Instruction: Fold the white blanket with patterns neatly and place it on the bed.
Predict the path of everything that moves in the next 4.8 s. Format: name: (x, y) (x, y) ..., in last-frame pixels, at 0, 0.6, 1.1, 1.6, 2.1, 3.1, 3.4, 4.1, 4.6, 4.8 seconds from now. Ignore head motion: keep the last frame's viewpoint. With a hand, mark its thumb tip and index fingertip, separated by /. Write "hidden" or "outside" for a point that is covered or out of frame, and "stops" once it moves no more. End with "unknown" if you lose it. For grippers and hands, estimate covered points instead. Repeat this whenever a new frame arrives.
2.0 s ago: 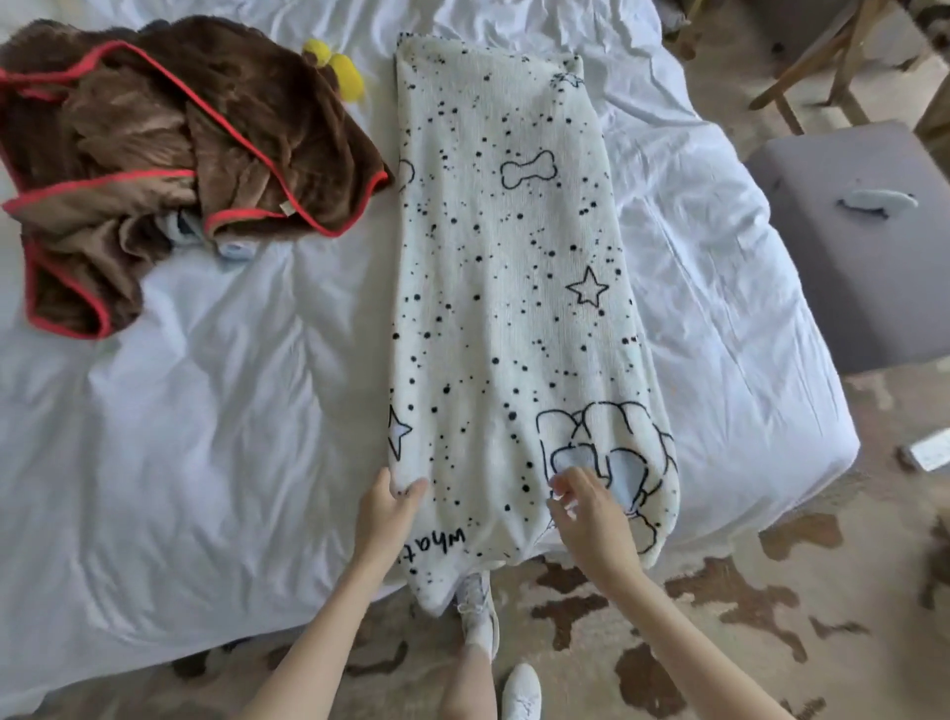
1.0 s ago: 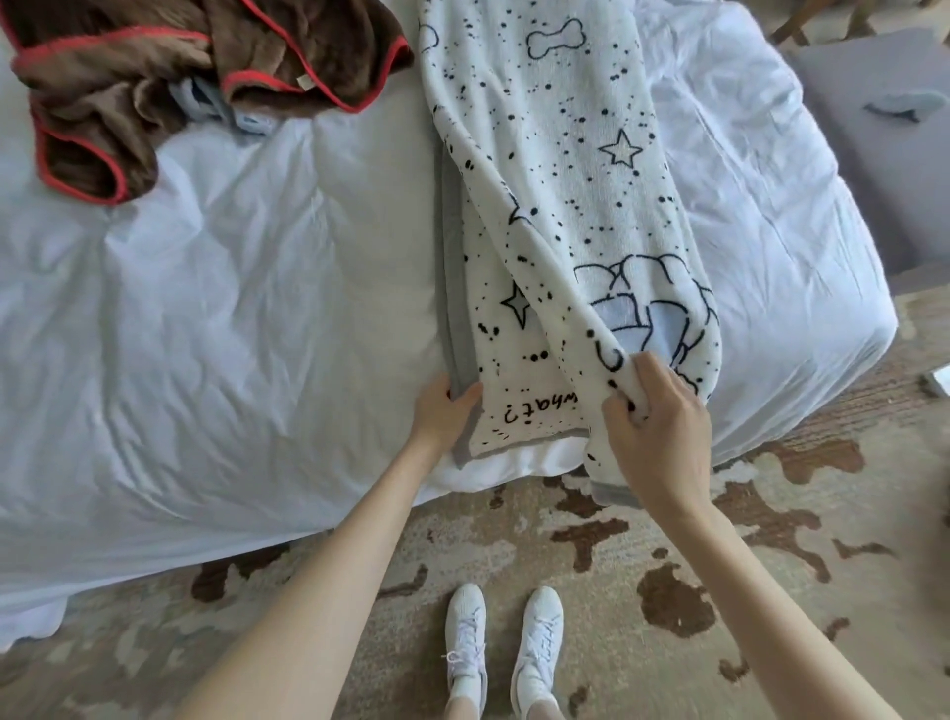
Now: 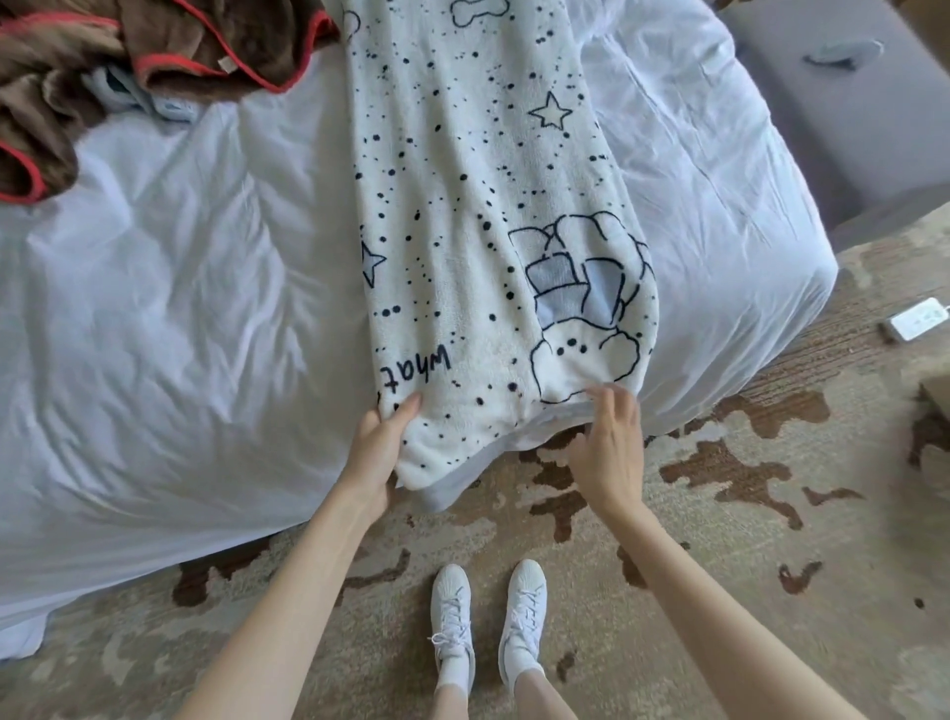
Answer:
white patterned blanket: (487, 200) (500, 205) (502, 229) (509, 189) (505, 91) (484, 44) (484, 4) (480, 30) (485, 19) (478, 2)
left hand: (422, 390)/(413, 399) (416, 403)/(408, 404) (453, 442)/(439, 437) (408, 434)/(388, 434) (377, 266)/(389, 287) (467, 217)/(448, 220) (565, 200)/(495, 193) (469, 161)/(451, 180) (520, 276)/(460, 278) (453, 229)/(449, 248)
right hand: (597, 442)/(591, 394) (626, 338)/(622, 344) (618, 413)/(619, 408) (695, 403)/(686, 400) (736, 257)/(730, 268) (562, 220)/(563, 230) (574, 147)/(576, 117) (579, 136)/(569, 154) (474, 157)/(482, 162) (476, 83)/(479, 85)

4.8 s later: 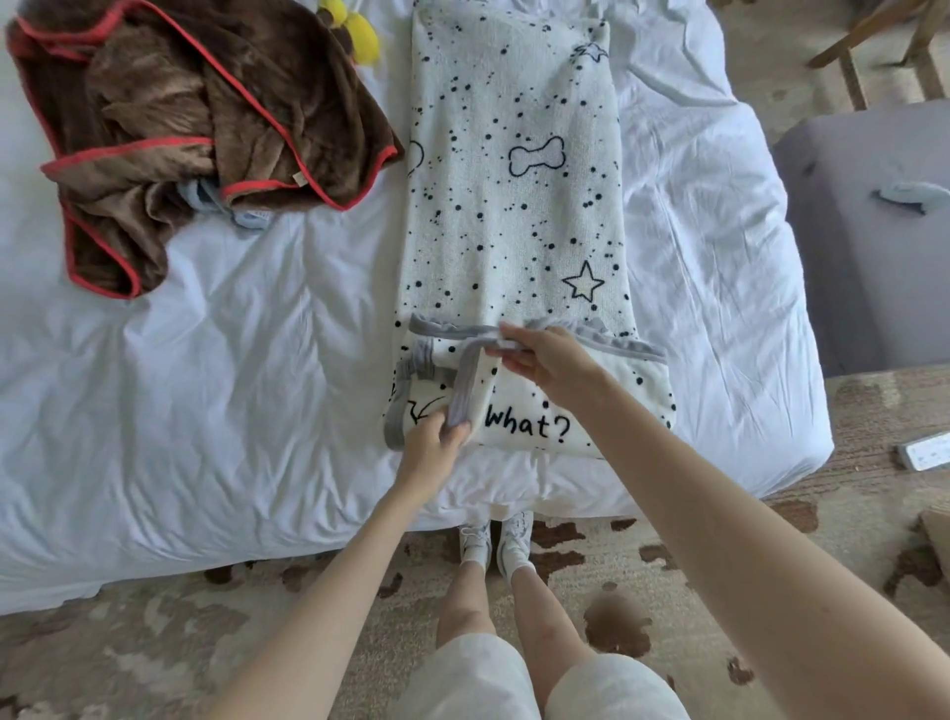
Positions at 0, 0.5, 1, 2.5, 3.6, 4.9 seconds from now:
white patterned blanket: (520, 245) (519, 248) (522, 230) (521, 228) (521, 239) (520, 154)
left hand: (467, 421)/(463, 430) (474, 417)/(452, 418) (419, 367)/(405, 390) (460, 371)/(442, 348) (486, 421)/(493, 354) (453, 161)/(469, 132)
right hand: (502, 331)/(504, 338) (577, 387)/(592, 355) (625, 359)/(623, 356) (573, 368)/(583, 347) (603, 392)/(582, 368) (609, 171)/(618, 134)

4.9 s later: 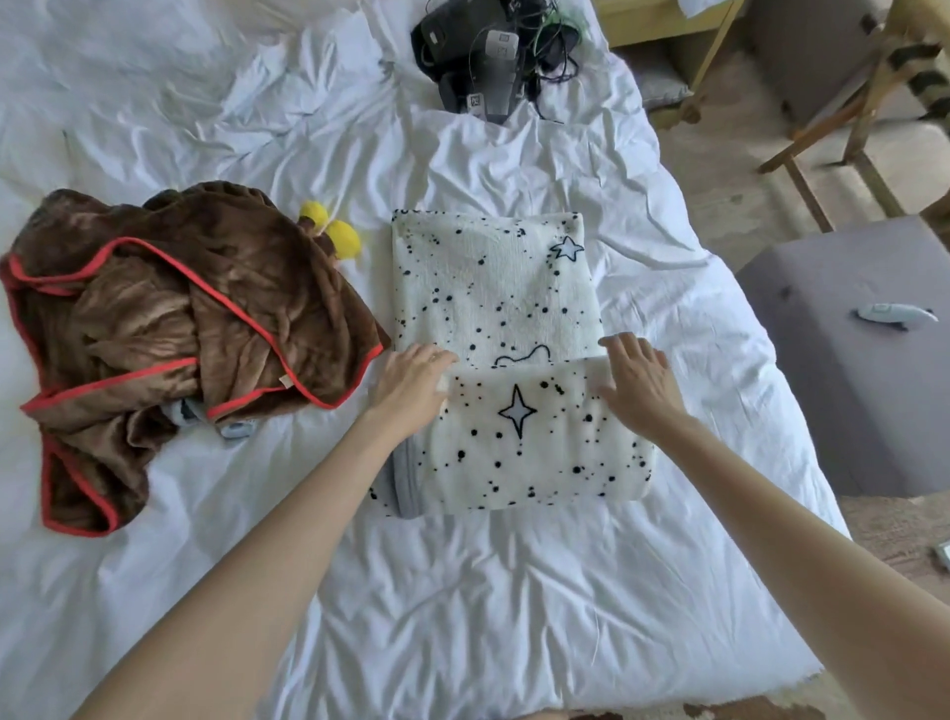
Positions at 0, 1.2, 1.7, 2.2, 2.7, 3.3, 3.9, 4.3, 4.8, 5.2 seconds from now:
white patterned blanket: (508, 371) (504, 360) (502, 355) (507, 436) (507, 384) (508, 375) (505, 383) (505, 382) (536, 380) (636, 444)
left hand: (440, 386)/(454, 353) (473, 441)/(473, 418) (443, 479)/(466, 422) (437, 549)/(452, 513) (433, 321)/(456, 304) (480, 340)/(482, 305) (450, 340)/(441, 307) (414, 358)/(377, 368) (452, 371)/(429, 376) (567, 443)/(536, 440)
right hand: (599, 382)/(603, 344) (569, 424)/(549, 406) (577, 462)/(552, 425) (573, 528)/(554, 509) (562, 340)/(581, 338) (515, 334)/(518, 301) (560, 345)/(578, 314) (593, 367)/(613, 354) (658, 365)/(668, 375) (779, 438)/(795, 430)

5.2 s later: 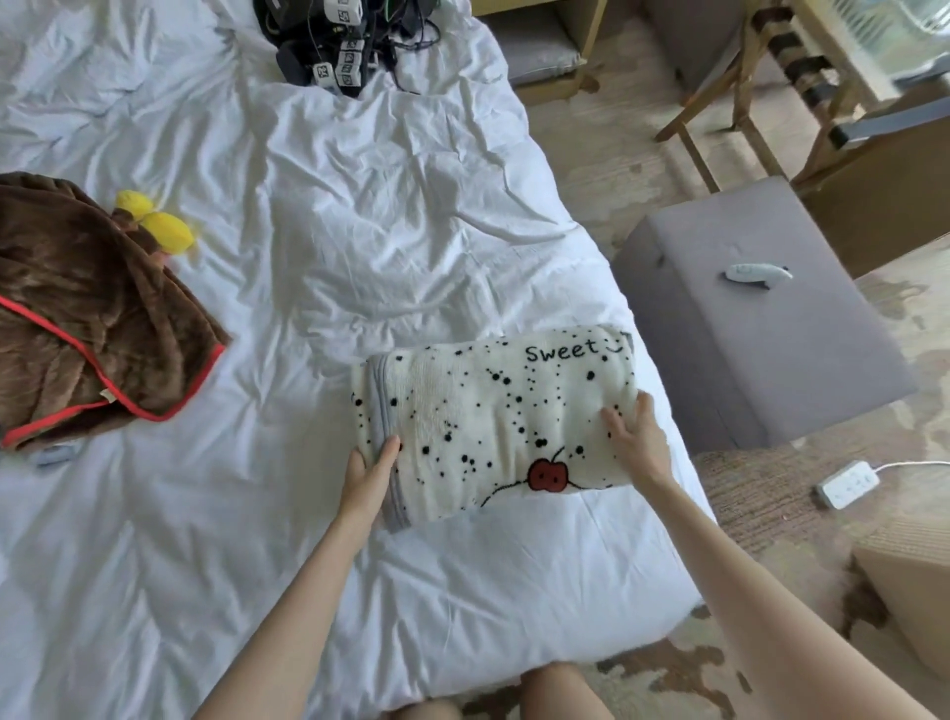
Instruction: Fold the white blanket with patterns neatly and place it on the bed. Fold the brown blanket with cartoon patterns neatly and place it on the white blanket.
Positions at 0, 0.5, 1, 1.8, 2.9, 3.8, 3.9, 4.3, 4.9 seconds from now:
white patterned blanket: (497, 425) (503, 405) stops
brown blanket with red trim: (89, 319) (89, 319) (89, 319) (35, 330) outside (70, 194) (106, 199) (47, 255) (136, 255)
left hand: (397, 434)/(378, 433) (294, 459)/(298, 445) outside/(16, 483) (64, 443)/(64, 416) outside outside unknown
right hand: (605, 407)/(624, 398) (458, 397)/(467, 360) (135, 437)/(140, 413) (147, 396)/(144, 394) outside unknown

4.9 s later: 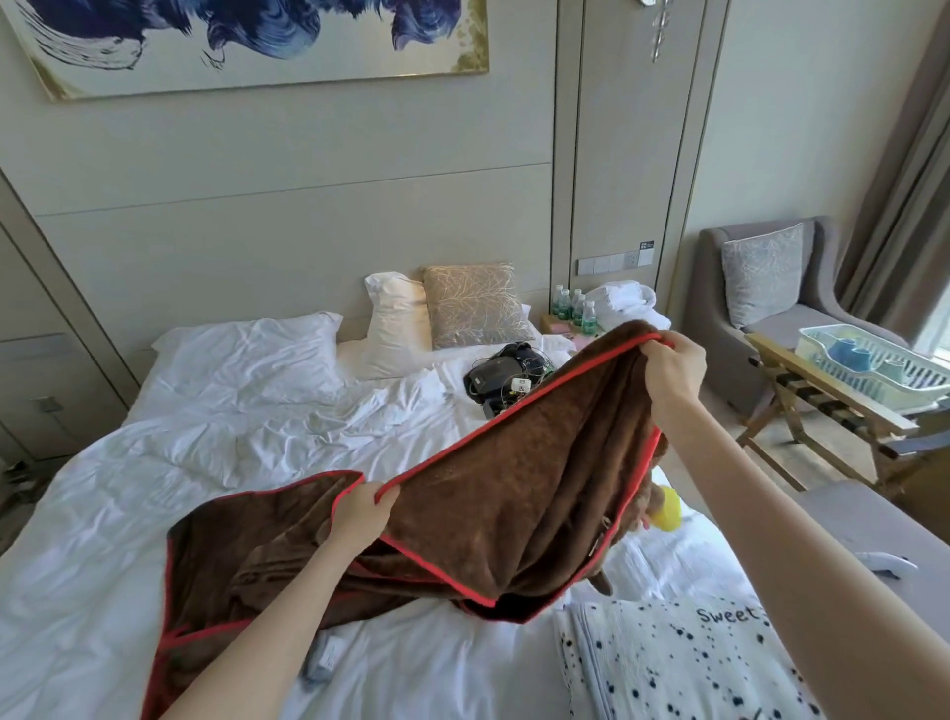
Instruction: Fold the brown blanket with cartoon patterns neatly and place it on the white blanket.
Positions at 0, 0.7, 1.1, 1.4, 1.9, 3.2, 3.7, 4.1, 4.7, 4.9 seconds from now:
brown blanket with red trim: (468, 512) (418, 545) (425, 553) (439, 547) (448, 539) (427, 541) (443, 532) (449, 539) (432, 557) (440, 551)
left hand: (395, 485)/(388, 514) (499, 410)/(495, 413) (489, 414)/(480, 403) (494, 517)/(491, 509) (458, 434)/(469, 446) (429, 431)/(437, 443) (455, 471)/(444, 468) (380, 533)/(377, 560) (450, 436)/(436, 434) (429, 489)/(408, 495)
right hand: (648, 349)/(635, 344) (481, 448)/(489, 445) (485, 428)/(488, 431) (552, 349)/(538, 348) (533, 403)/(534, 380) (506, 420)/(502, 386) (539, 379)/(526, 369) (565, 383)/(558, 375) (468, 428)/(456, 419) (522, 405)/(507, 396)

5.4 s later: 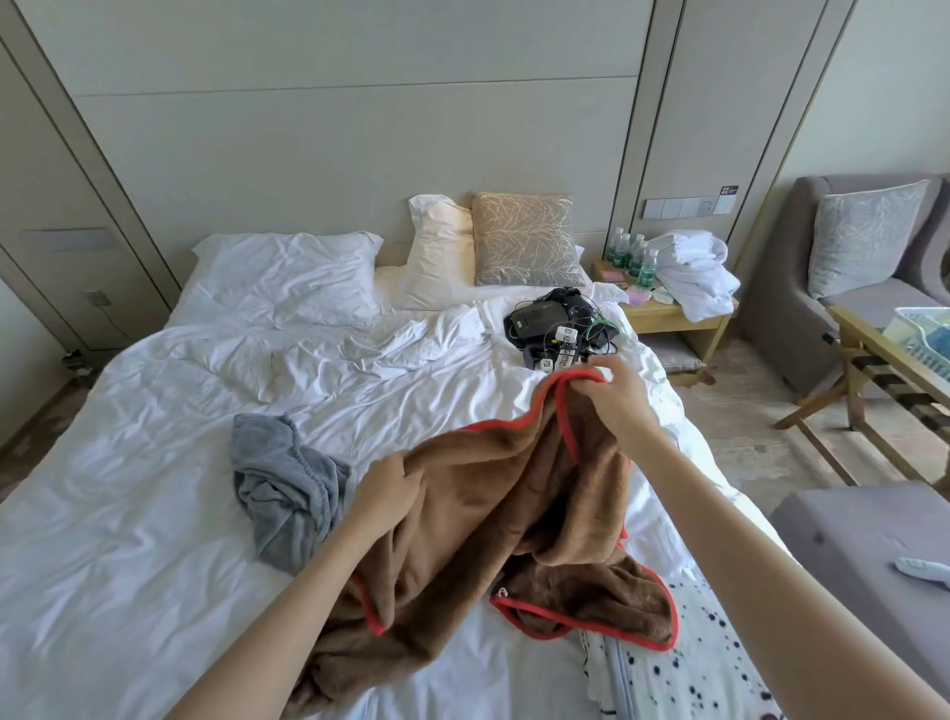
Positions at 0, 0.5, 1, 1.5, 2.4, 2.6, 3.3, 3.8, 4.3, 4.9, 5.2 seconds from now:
brown blanket with red trim: (482, 534) (480, 549) (481, 547) (505, 563) (492, 559) (489, 557) (486, 565) (466, 514) (468, 511) (475, 520) (463, 499)
left hand: (421, 461)/(421, 475) (499, 439)/(475, 434) (451, 400)/(453, 419) (509, 402)/(524, 405) (515, 394)/(520, 402) (496, 380)/(513, 391) (495, 417)/(532, 397) (358, 323)/(384, 333) (309, 330)/(323, 349) (459, 354)/(447, 356) (361, 307)/(353, 319)
right hand: (576, 383)/(585, 364) (540, 404)/(529, 392) (591, 393)/(586, 377) (522, 401)/(534, 407) (507, 433)/(530, 417) (520, 412)/(538, 404) (506, 419)/(502, 389) (550, 461)/(563, 445) (571, 416)/(582, 412) (504, 398)/(540, 385) (549, 434)/(567, 421)

